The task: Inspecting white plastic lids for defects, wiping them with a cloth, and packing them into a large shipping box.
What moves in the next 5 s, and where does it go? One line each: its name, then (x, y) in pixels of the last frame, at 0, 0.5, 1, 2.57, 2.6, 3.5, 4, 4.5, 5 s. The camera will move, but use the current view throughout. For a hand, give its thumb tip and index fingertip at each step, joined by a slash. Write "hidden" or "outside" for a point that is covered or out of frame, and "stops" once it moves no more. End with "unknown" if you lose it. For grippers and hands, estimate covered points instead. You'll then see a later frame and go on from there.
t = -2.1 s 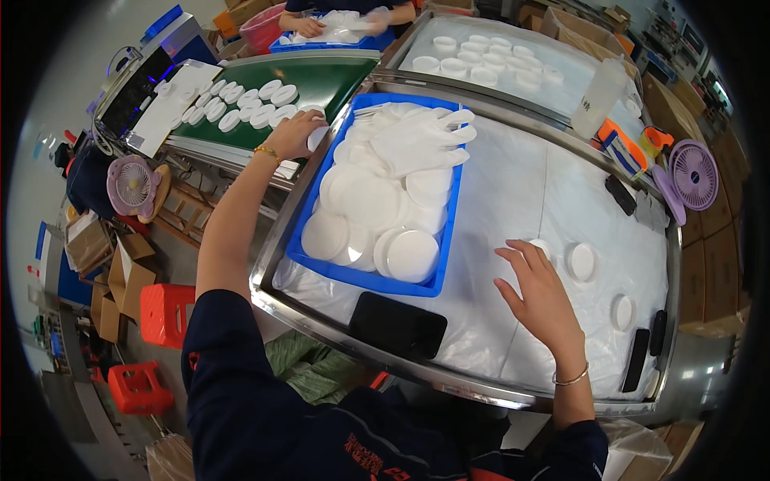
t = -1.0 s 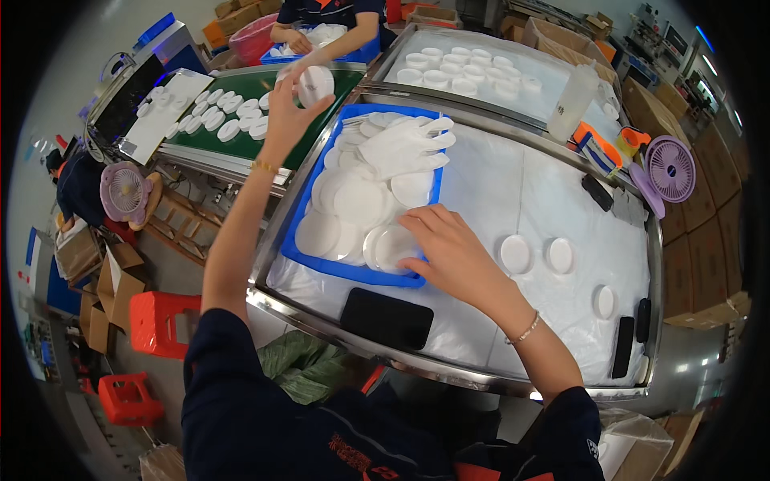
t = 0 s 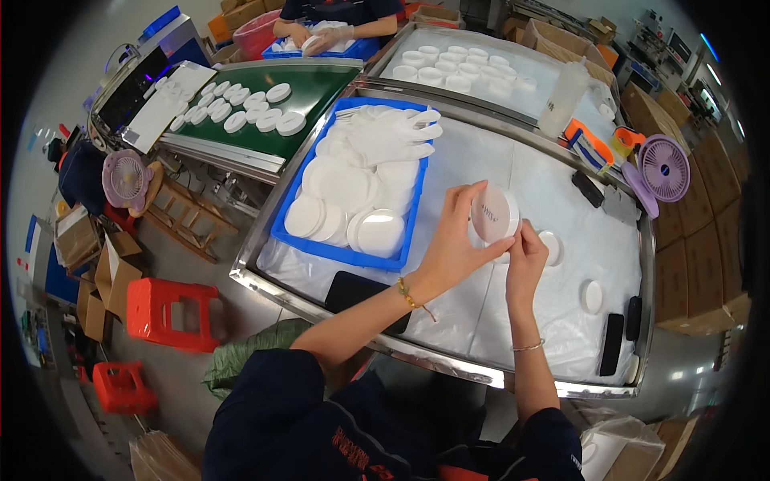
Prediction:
white plastic lid with logo: (494, 213) (495, 210) (510, 244) (514, 227) (512, 228) (505, 226) (513, 235) stops
thin white liner disc: (471, 241) (521, 299) (556, 344) hidden hidden hidden hidden hidden hidden
left hand: (506, 243)/(483, 183) (499, 242)/(480, 177) (514, 272)/(511, 209) (515, 233)/(508, 213) (512, 232)/(507, 215) (511, 246)/(498, 201) (513, 267)/(513, 213) (513, 265)/(512, 209) (511, 262)/(514, 201)
right hand: (514, 225)/(502, 227) (504, 225)/(491, 225) (558, 354)/(549, 368) (522, 240)/(521, 223) (520, 241)/(518, 223) (535, 233)/(509, 232) (540, 229)/(520, 225) stops

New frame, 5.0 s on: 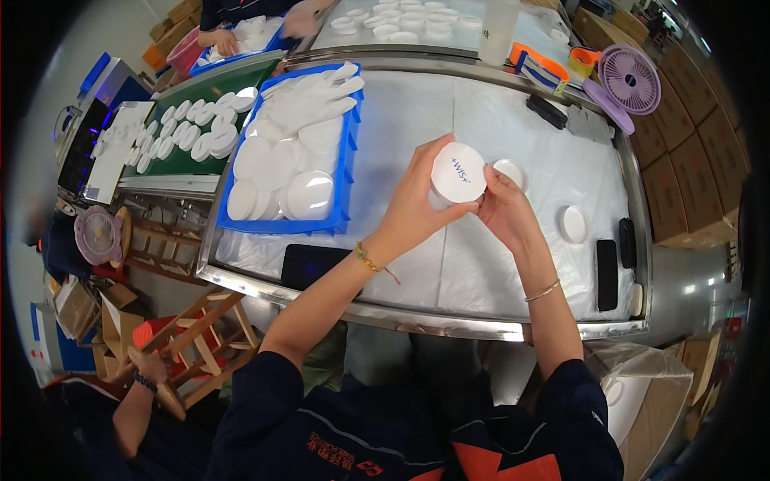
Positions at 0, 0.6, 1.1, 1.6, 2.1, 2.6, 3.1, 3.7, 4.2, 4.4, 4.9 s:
white plastic lid with logo: (458, 173) (460, 178) (468, 191) (474, 201) (465, 203) (478, 199) stops
white plastic lid with logo: (223, 138) (223, 138) (223, 138) (223, 138) (219, 140) (343, 254) (362, 274) (469, 177) (470, 169) (468, 166) (468, 174)
thin white liner disc: (310, 195) (310, 195) (310, 195) (310, 195) (310, 195) (313, 195) (337, 154) hidden hidden hidden hidden
left hand: (469, 207)/(452, 139) (472, 218)/(446, 138) (446, 170)/(409, 122) (299, 153)/(265, 124) (234, 151)/(209, 136) (359, 299)/(299, 233) (379, 313)/(325, 258) (477, 205)/(451, 155) (480, 197)/(457, 154) stops
right hand: (489, 163)/(467, 164) (498, 162)/(471, 171) (459, 248)/(466, 239) (471, 210)/(469, 186) (458, 212)/(456, 188) (319, 200)/(317, 171) (350, 144)/(353, 152) (499, 178)/(481, 174) (494, 174)/(472, 165) (495, 175)/(473, 166) (495, 172)/(483, 178)

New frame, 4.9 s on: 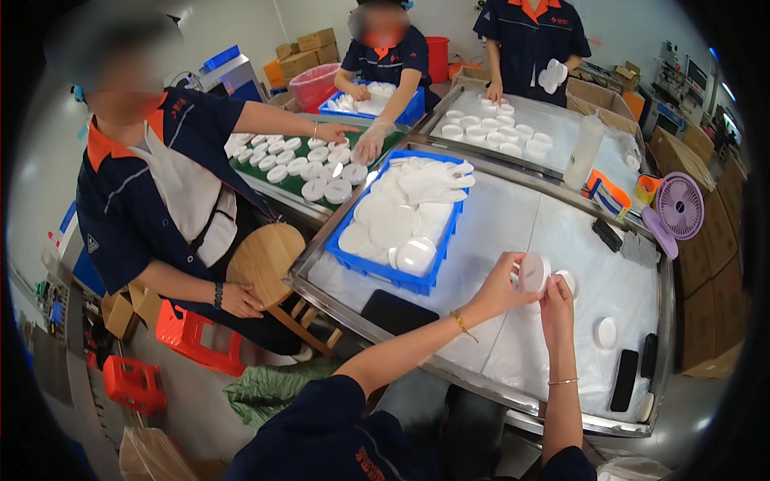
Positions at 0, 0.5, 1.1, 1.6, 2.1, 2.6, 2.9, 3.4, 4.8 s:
white plastic lid with logo: (534, 274) (531, 281) (533, 282) (524, 318) (535, 326) (553, 331) stops
steel work table with white cover: (496, 265) (496, 265) (496, 265) (496, 265) (496, 265) (497, 272) (498, 276) (492, 284) (511, 285)
left hand: (539, 294)/(527, 255) (532, 306)/(529, 265) (533, 306)/(527, 263) (509, 324)/(512, 287) (452, 376)/(457, 363) (453, 379)/(434, 352) (457, 383)/(438, 355) (451, 391)/(431, 363) (441, 392)/(426, 369)
right hand: (555, 275)/(545, 278) (551, 280)/(534, 276) (554, 277)/(546, 277) (521, 328)/(525, 325) (535, 342)/(535, 333) (571, 389)/(570, 397) (571, 387)/(574, 395) (565, 398)/(568, 406) unknown

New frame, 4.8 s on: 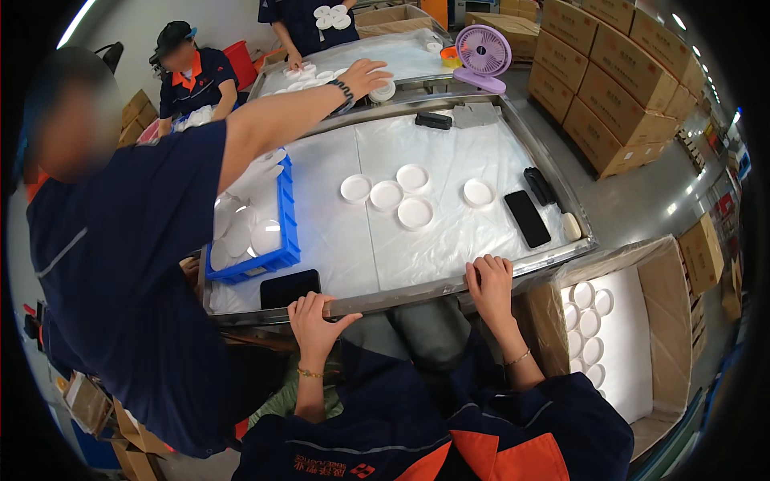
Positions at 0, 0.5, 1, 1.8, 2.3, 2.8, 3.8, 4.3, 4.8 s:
translucent squeeze bottle: (380, 89) (380, 89) (380, 89) (380, 89) (380, 89) (380, 89) (307, 133) (307, 128) (308, 124)
left hand: (359, 314)/(333, 304) (355, 310)/(330, 303) (336, 288)/(312, 282) (330, 284)/(313, 285) (317, 382)/(316, 361) (325, 204)/(306, 179) (303, 122)/(303, 101) (334, 150)/(342, 130) (335, 296)/(332, 279)

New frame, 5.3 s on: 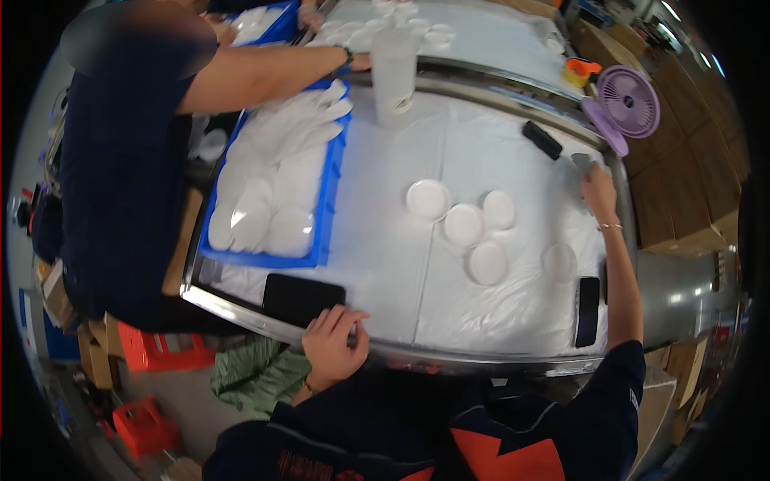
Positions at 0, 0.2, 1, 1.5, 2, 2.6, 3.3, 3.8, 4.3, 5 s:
gray cloth: (585, 168) (515, 147) (348, 199) (348, 242) (340, 234) (339, 241) (349, 254) (398, 288) (389, 276) (433, 328)
left hand: (356, 323)/(363, 318) (359, 322)/(365, 316) (355, 322)/(362, 316) (354, 319)/(360, 316) (353, 318)/(359, 315) (356, 318)/(362, 314) (357, 316)/(363, 317) (346, 313)/(353, 308) (314, 301)/(317, 292) (325, 304)/(332, 296)
right hand: (582, 172)/(589, 165) (514, 159)/(517, 136) (360, 214)/(356, 183) (366, 250)/(358, 222) (360, 250)/(356, 219) (355, 266)/(348, 235) (369, 261)/(356, 254) (420, 275)/(406, 271) (415, 269)/(399, 260) (451, 332)/(436, 323)

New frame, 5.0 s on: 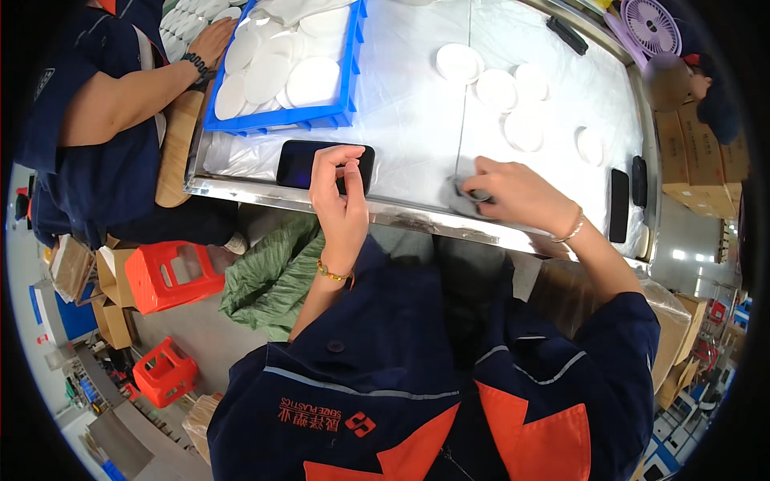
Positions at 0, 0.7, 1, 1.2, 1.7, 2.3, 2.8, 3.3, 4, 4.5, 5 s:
gray cloth: (469, 196) (495, 170) (460, 179) (410, 160) (376, 21) (489, 175) (633, 110) (642, 103) stops
orange and blue tape dispenser: hidden (626, 37) (626, 37) (626, 37) (626, 37) (626, 37) (626, 37) (612, 29) (609, 51) (594, 76) (594, 76)
left hand: (350, 164)/(359, 152) (366, 164)/(375, 154) (363, 170)/(369, 159) (364, 174)/(369, 164) (369, 176)/(375, 165) (366, 171)/(374, 160) (362, 174)/(372, 165) (352, 178)/(361, 173) (355, 178)/(363, 174) (350, 184)/(360, 178) (338, 200)/(352, 189)
right hand: (488, 202)/(472, 192) (525, 197)/(520, 178) (504, 217)/(492, 200) (458, 198)/(426, 170) (387, 44)/(380, 26) (489, 203)/(472, 188) (619, 120)/(622, 105) (585, 45)/(597, 38) (600, 66)/(604, 71) (626, 49)/(640, 59) (639, 61)/(639, 57)

